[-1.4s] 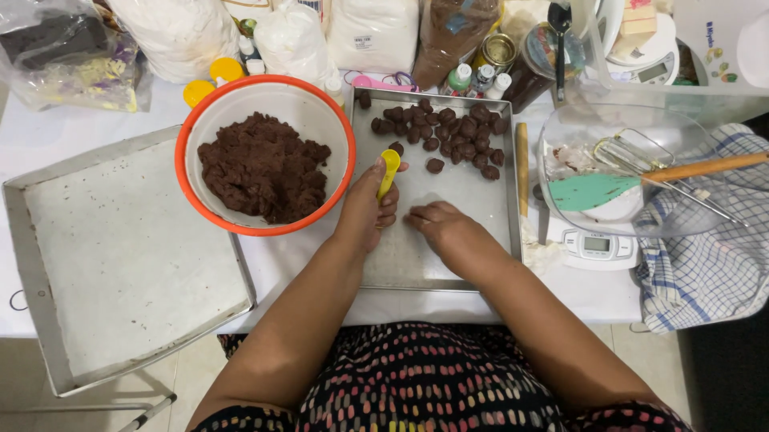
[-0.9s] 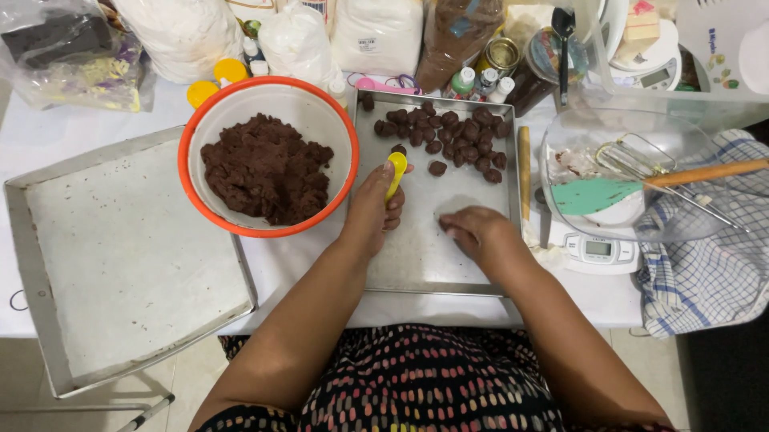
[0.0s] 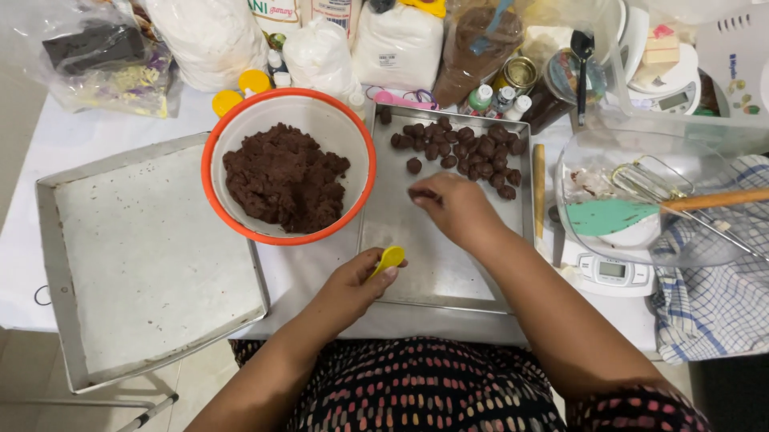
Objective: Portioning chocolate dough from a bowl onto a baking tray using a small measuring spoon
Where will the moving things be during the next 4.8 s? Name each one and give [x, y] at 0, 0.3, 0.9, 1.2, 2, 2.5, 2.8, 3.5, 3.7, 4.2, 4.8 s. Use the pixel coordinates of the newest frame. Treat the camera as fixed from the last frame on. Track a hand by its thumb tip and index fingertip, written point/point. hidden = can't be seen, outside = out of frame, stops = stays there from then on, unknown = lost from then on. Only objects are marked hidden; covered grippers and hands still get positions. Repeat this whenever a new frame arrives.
yellow measuring spoon: [390, 258] [379, 258] [411, 216] hidden hidden [402, 195] [393, 194] stops
large chunk of chocolate dough: hidden hidden hidden hidden hidden [334, 129] [435, 207] [457, 217] [471, 234] [440, 197] [459, 251]
left hand: [396, 267]/[405, 259] [385, 267]/[392, 258] [417, 225]/[423, 220] [413, 217]/[421, 217] [411, 216]/[416, 217] [407, 202]/[414, 199] [398, 195]/[407, 194] stops
right hand: [415, 201]/[411, 189] [376, 188]/[378, 184] [370, 167]/[366, 148] [318, 237]/[319, 153] [326, 164]/[327, 165] [342, 136]/[333, 125] [442, 201]/[435, 200] [462, 214]/[454, 204] [466, 251]/[465, 227] [431, 204]/[434, 189] [459, 266]/[455, 236]

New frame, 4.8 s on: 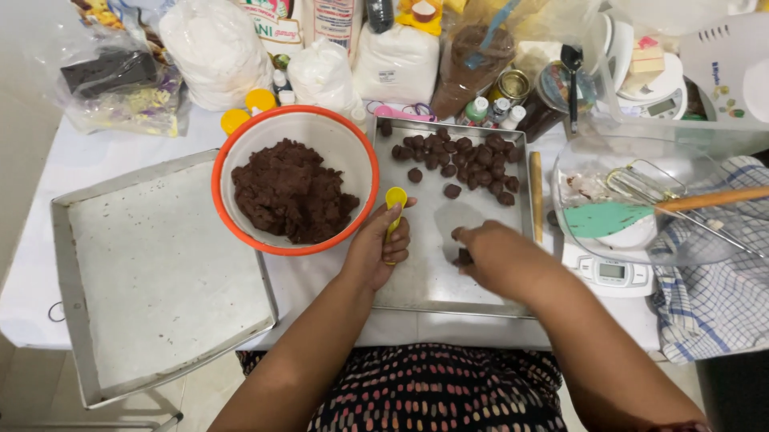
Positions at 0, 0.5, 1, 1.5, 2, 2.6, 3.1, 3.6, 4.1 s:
yellow measuring spoon: [395, 204] [398, 205] [404, 204] [411, 202] [418, 200] [418, 205] [426, 208] [424, 224] [422, 215]
small pinch of chocolate dough: hidden hidden hidden hidden hidden hidden [468, 201] [435, 207] [426, 199]
left hand: [402, 203]/[412, 202] [405, 204]/[416, 203] [399, 210]/[404, 212] [390, 204]/[403, 214] [409, 193]/[434, 196] [409, 198]/[432, 204] [420, 201]/[433, 206] [424, 204]/[436, 210] [417, 193]/[428, 209]
right hand: [464, 272]/[459, 242] [453, 256]/[449, 234] [311, 181]/[313, 174] [362, 200]/[326, 176] [467, 277]/[456, 253] [475, 261]/[464, 248] [449, 211]/[446, 187] [439, 209]/[436, 196] [461, 217]/[429, 190]

